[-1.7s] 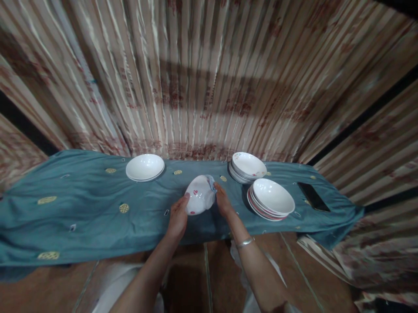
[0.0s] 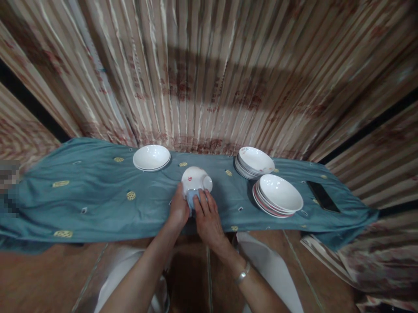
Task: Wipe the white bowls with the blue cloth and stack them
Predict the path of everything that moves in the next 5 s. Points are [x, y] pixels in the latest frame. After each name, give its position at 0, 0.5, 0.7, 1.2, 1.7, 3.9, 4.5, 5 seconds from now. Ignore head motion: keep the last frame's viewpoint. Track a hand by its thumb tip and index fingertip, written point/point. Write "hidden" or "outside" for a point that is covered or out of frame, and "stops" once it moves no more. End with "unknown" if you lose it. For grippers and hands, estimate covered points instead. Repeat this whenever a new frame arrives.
white bowl with red rim and pattern: [197, 183] [195, 190] [199, 192] [199, 187] [193, 180] [205, 196] [212, 191] [201, 188]
blue cloth: [193, 198] [196, 183] [207, 175] [216, 184] [208, 195] [211, 181] [223, 180] [218, 189]
left hand: [183, 182]/[191, 180] [187, 185]/[195, 190] [193, 186]/[200, 191] [186, 182]/[193, 183] [175, 178]/[184, 170] [200, 186]/[207, 191] [205, 187]/[209, 191] [188, 183]/[197, 179]
right hand: [201, 211]/[194, 197] [199, 190]/[198, 174] [211, 177]/[207, 169] [217, 180]/[210, 178] [211, 190]/[204, 194] [214, 192]/[212, 176] [224, 178]/[218, 174] [218, 185]/[213, 179]

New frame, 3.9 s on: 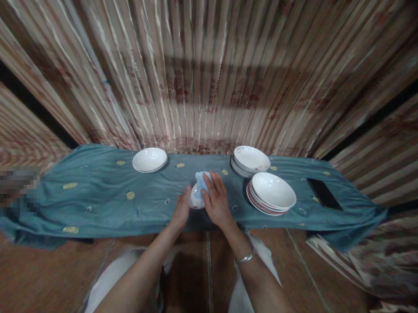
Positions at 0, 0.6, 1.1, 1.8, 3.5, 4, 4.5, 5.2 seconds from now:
white bowl with red rim and pattern: [197, 195] [203, 190] [194, 187] [188, 186] [197, 178] [199, 190] [199, 184] [201, 181]
blue cloth: [202, 181] [216, 179] [211, 188] [201, 194] [188, 188] [208, 174] [213, 188] [197, 205]
left hand: [191, 185]/[200, 190] [195, 186]/[201, 191] [181, 183]/[191, 179] [176, 180]/[186, 175] [184, 184]/[191, 187] [200, 189]/[201, 193] [191, 181]/[196, 184] [198, 183]/[200, 190]
right hand: [204, 191]/[203, 176] [217, 178]/[212, 174] [211, 185]/[207, 179] [198, 201]/[206, 187] [191, 199]/[189, 182] [209, 178]/[207, 169] [212, 179]/[203, 178] [196, 192]/[193, 190]

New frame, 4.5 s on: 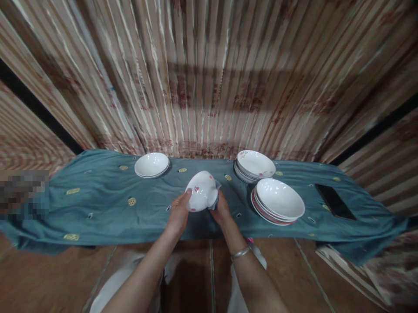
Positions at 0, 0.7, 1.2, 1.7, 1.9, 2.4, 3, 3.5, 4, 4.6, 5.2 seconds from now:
white bowl with red rim and pattern: [201, 191] [203, 188] [203, 190] [203, 199] [204, 202] [214, 198] [208, 204] [207, 201] [209, 197] [206, 201] [211, 202]
blue cloth: [216, 195] [199, 212] [205, 217] [225, 205] [225, 204] [231, 206] [234, 196] [215, 201] [200, 198] [208, 196] [199, 202]
left hand: [193, 189]/[198, 191] [200, 190]/[202, 197] [205, 198]/[205, 203] [209, 215]/[207, 219] [213, 224]/[213, 216] [200, 207]/[188, 191] [199, 202]/[200, 199] [200, 205]/[198, 193] stops
right hand: [214, 185]/[205, 184] [198, 199]/[195, 197] [204, 202]/[200, 203] [228, 197]/[226, 203] [221, 200]/[219, 200] [229, 205]/[227, 205] [231, 200]/[231, 195] [220, 209]/[212, 204] [201, 206]/[195, 205] [213, 198]/[211, 198] [201, 213]/[196, 207]

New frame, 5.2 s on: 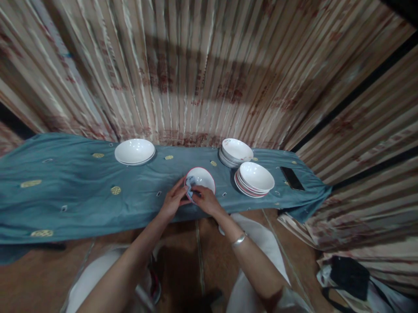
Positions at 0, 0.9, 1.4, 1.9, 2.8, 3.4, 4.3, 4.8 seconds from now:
blue cloth: [189, 186] [196, 169] [198, 173] [211, 187] [184, 190] [186, 179] [209, 189] [218, 192]
right hand: [192, 195]/[186, 190] [198, 173]/[196, 167] [203, 171]/[203, 173] [214, 190]/[216, 194] [188, 188]/[183, 187] [187, 172]/[183, 173] [217, 186]/[215, 191] [217, 188]/[215, 187]

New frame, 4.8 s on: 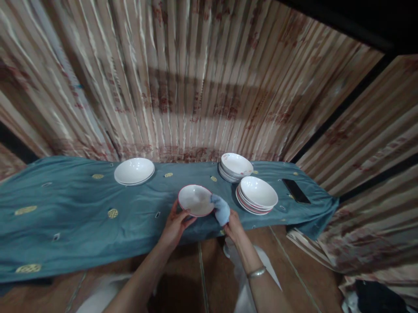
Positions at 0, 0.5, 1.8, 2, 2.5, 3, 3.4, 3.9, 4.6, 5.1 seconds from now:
white bowl with red rim and pattern: [196, 201] [202, 195] [262, 183] [261, 185] [259, 186] [259, 186] [261, 189] stops
blue cloth: [221, 210] [225, 209] [277, 200] [273, 198] [272, 199] [270, 198] [274, 199] [229, 194] [190, 202] [187, 206]
right hand: [219, 205]/[217, 204] [225, 201]/[221, 198] [284, 199]/[282, 187] [282, 197]/[278, 187] [280, 197]/[276, 190] [280, 197]/[275, 190] [285, 195]/[282, 184] [235, 186]/[230, 174] [192, 196]/[188, 198] [191, 192]/[187, 195]

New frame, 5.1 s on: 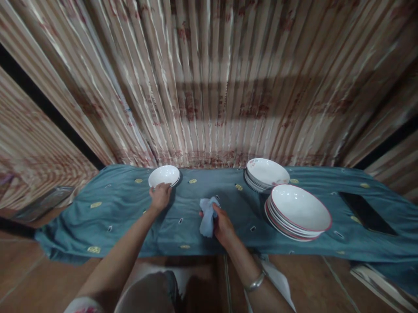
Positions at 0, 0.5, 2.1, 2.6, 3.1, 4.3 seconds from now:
blue cloth: [208, 216] [199, 214] [239, 205] hidden hidden [207, 206]
plain white bowl: [164, 177] [164, 176] [220, 211] [220, 211] [217, 213] [222, 211]
left hand: [170, 187]/[173, 184] [165, 187]/[168, 184] [225, 234]/[227, 218] [212, 221]/[210, 209] stops
right hand: [212, 202]/[208, 204] [201, 202]/[199, 204] [237, 197]/[233, 198] unknown

